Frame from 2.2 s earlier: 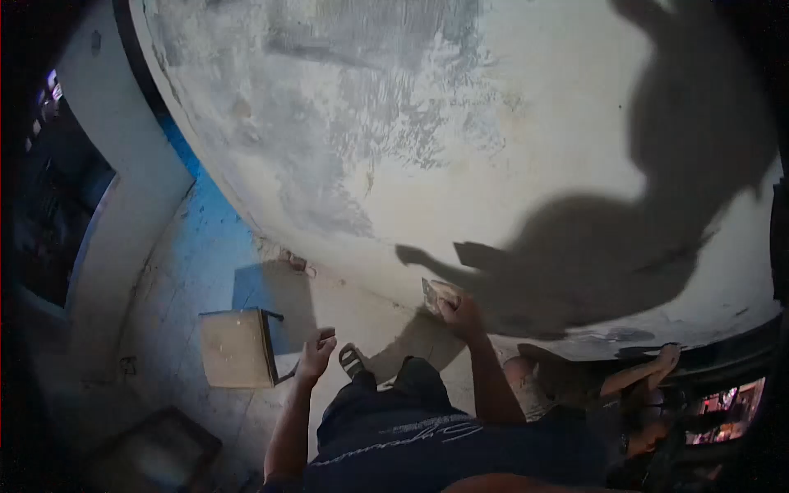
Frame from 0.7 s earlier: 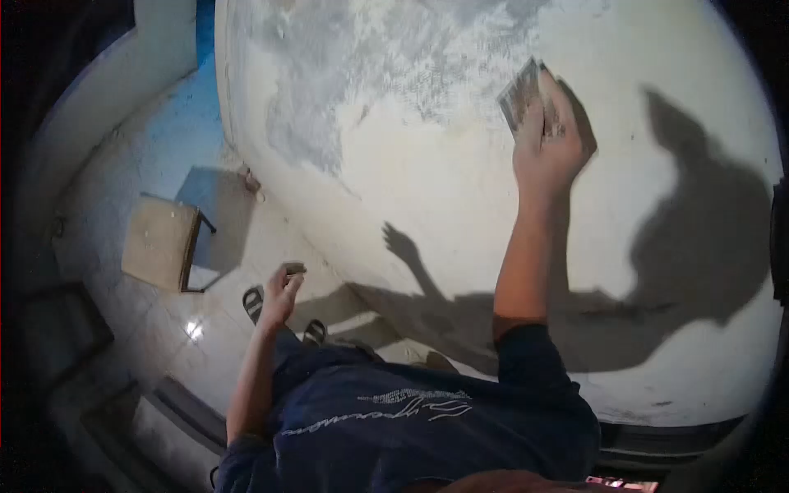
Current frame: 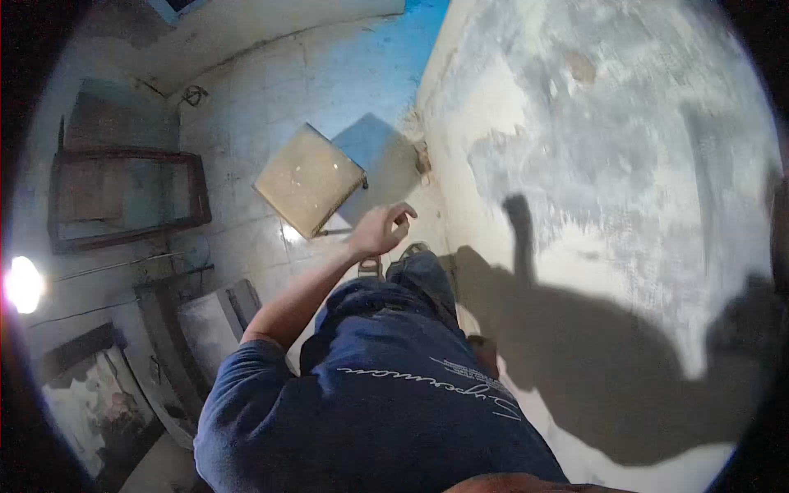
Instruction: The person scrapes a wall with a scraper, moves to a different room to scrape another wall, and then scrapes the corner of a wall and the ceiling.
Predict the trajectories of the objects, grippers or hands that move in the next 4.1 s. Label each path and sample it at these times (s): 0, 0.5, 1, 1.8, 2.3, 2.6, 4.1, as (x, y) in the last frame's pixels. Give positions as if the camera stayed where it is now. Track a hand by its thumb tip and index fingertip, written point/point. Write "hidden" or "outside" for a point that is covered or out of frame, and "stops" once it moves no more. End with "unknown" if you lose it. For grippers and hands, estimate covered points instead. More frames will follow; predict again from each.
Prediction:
flat metal scraper blade: hidden hidden (423, 59) (482, 12) (500, 0) hidden (669, 29)
left hand: (407, 223)/(411, 216) (429, 103)/(437, 103) (375, 1)/(376, 3) outside outside outside (647, 29)/(646, 29)
right hand: (473, 342)/(475, 336) (491, 232)/(489, 233) (425, 49)/(428, 56) outside outside/(498, 1) (508, 7)/(504, 9) (667, 27)/(671, 31)

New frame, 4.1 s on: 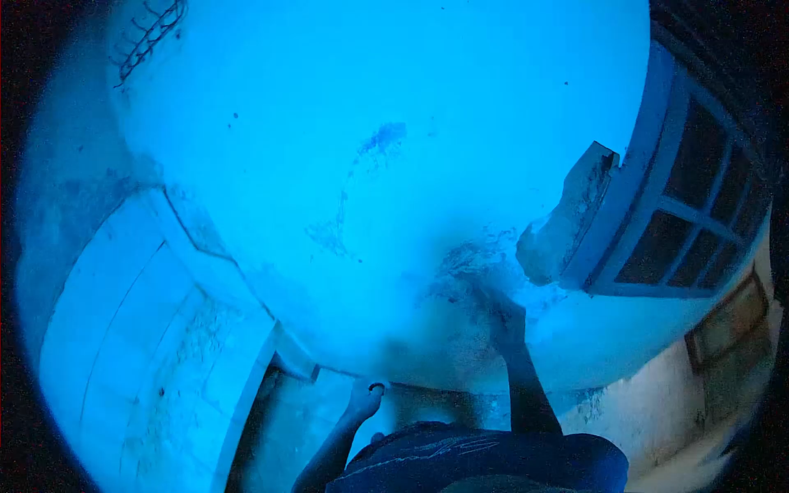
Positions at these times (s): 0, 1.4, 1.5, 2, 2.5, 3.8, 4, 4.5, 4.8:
flat metal scraper blade: (483, 299) (367, 153) (367, 155) (360, 157) (357, 156) (532, 377) (544, 380) (530, 362) (530, 319)
left hand: (381, 388)/(387, 389) (311, 352)/(319, 350) (310, 348)/(318, 347) (318, 371)/(325, 371) (320, 374)/(326, 375) (525, 376)/(523, 363) (541, 382)/(542, 374) (516, 363)/(514, 357) (519, 310)/(519, 307)
right hand: (488, 307)/(483, 291) (366, 179)/(351, 156) (365, 177)/(352, 154) (357, 174)/(345, 152) (361, 185)/(342, 158) (528, 390)/(528, 373) (532, 394)/(533, 379) (518, 379)/(523, 358) (514, 330)/(528, 309)

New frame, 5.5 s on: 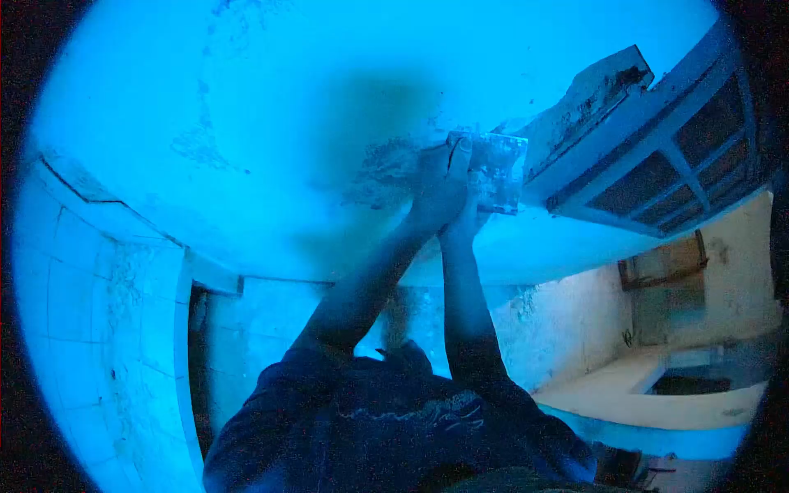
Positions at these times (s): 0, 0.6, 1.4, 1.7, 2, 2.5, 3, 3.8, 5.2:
flat metal scraper blade: (489, 171) (485, 161) (492, 155) (486, 151) (489, 154) (487, 152) (491, 154) (494, 158) (395, 272)
left hand: (464, 143)/(468, 152) (464, 140)/(466, 142) (468, 130)/(477, 152) (461, 139)/(472, 155) (457, 134)/(471, 151) (471, 131)/(482, 148) (459, 156)/(473, 157) (371, 212)/(379, 223) (258, 349)/(239, 338)
right hand: (474, 185)/(482, 176) (466, 169)/(471, 158) (482, 164)/(484, 140) (467, 164)/(467, 153) (464, 166)/(467, 156) (457, 166)/(465, 152) (483, 165)/(481, 151) (477, 161)/(500, 156) (396, 278)/(384, 264)

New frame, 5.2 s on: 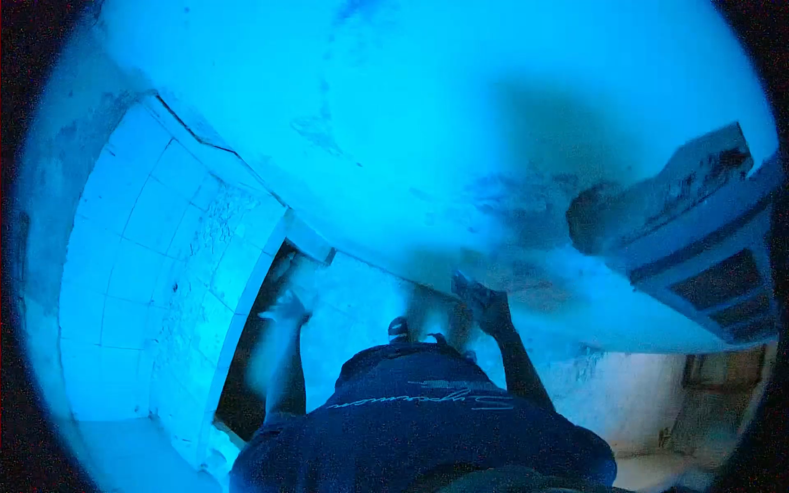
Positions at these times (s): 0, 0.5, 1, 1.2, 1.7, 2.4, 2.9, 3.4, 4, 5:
flat metal scraper blade: (470, 295) (450, 266) (413, 242) (421, 242) (577, 235) (774, 257) (638, 323) hidden (692, 324) (574, 341)
left hand: (320, 318)/(307, 302) (385, 293)/(395, 276) (415, 263)/(432, 257) (417, 273)/(436, 253) (410, 283)/(427, 263) (413, 299)/(421, 287) (434, 350)/(439, 341) (469, 392)/(471, 381) (457, 392)/(458, 380) (475, 355)/(483, 340)
right hand: (469, 300)/(462, 284) (459, 274)/(453, 265) (415, 270)/(414, 243) (413, 275)/(418, 245) (548, 264)/(576, 234) unknown

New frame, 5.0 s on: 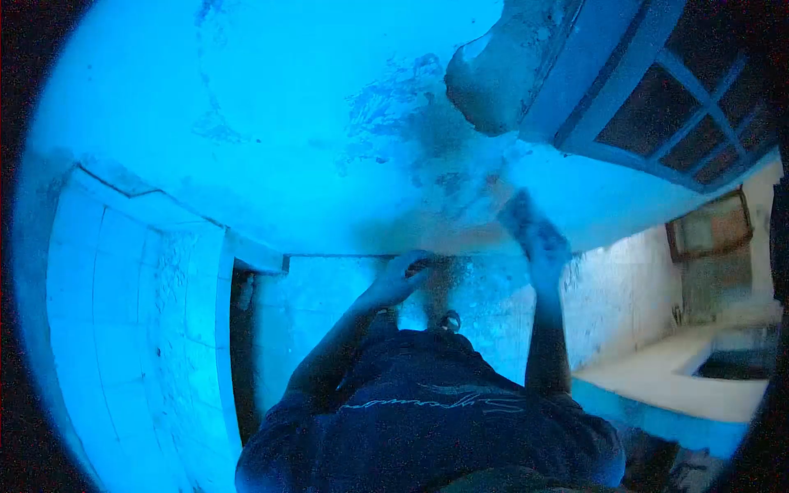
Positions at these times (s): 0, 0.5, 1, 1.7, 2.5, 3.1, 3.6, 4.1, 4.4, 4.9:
flat metal scraper blade: (524, 221) (392, 262) (487, 291) (609, 390) (659, 378) (697, 304) (712, 315) (732, 324) stops
left hand: (430, 275)/(434, 259) (382, 278)/(391, 267) (473, 283)/(483, 280) (606, 388)/(612, 373) (639, 348)/(636, 343) (698, 305)/(696, 309) (713, 316)/(709, 315) (727, 308)/(726, 308) (734, 293)/(733, 293) (738, 317)/(736, 319)
right hand: (531, 231)/(526, 225) (403, 276)/(399, 266) (481, 311)/(483, 293) (600, 406)/(615, 391) (655, 379)/(664, 368) (692, 309)/(700, 299) (712, 317)/(716, 311) (732, 325)/(732, 323) (737, 320)/(737, 319) (737, 327)/(735, 327)

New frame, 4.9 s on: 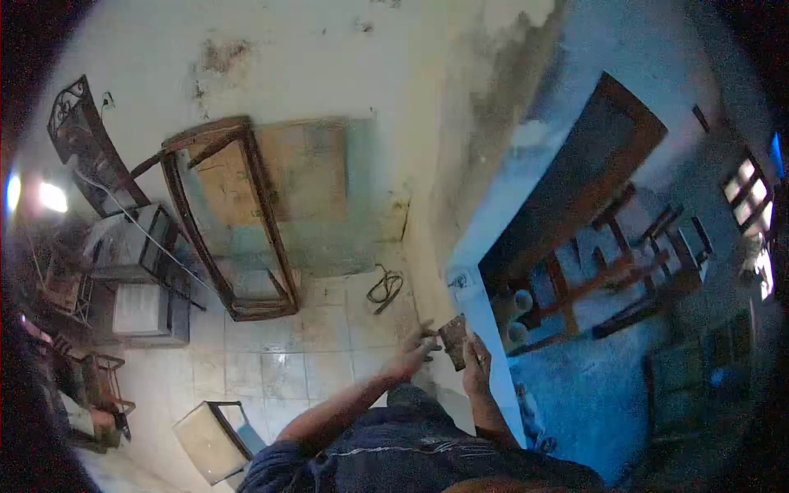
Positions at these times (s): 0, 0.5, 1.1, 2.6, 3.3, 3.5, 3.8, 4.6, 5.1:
flat metal scraper blade: (454, 340) (448, 208) (465, 146) (444, 110) (447, 119) (451, 128) (450, 130) (464, 143) (448, 137)
left hand: (433, 343)/(436, 332) (449, 226)/(448, 205) (444, 133)/(447, 141) (418, 124)/(434, 107) (419, 119)/(433, 111) (425, 131)/(439, 122) (425, 146)/(436, 129) (430, 145)/(444, 138) (422, 144)/(435, 141)
right hand: (466, 342)/(461, 332) (450, 218)/(448, 212) (464, 166)/(479, 159) (438, 129)/(453, 127) (446, 141)/(463, 140) (447, 143)/(463, 146) (440, 146)/(458, 145) (467, 170)/(478, 165) (448, 157)/(458, 150)

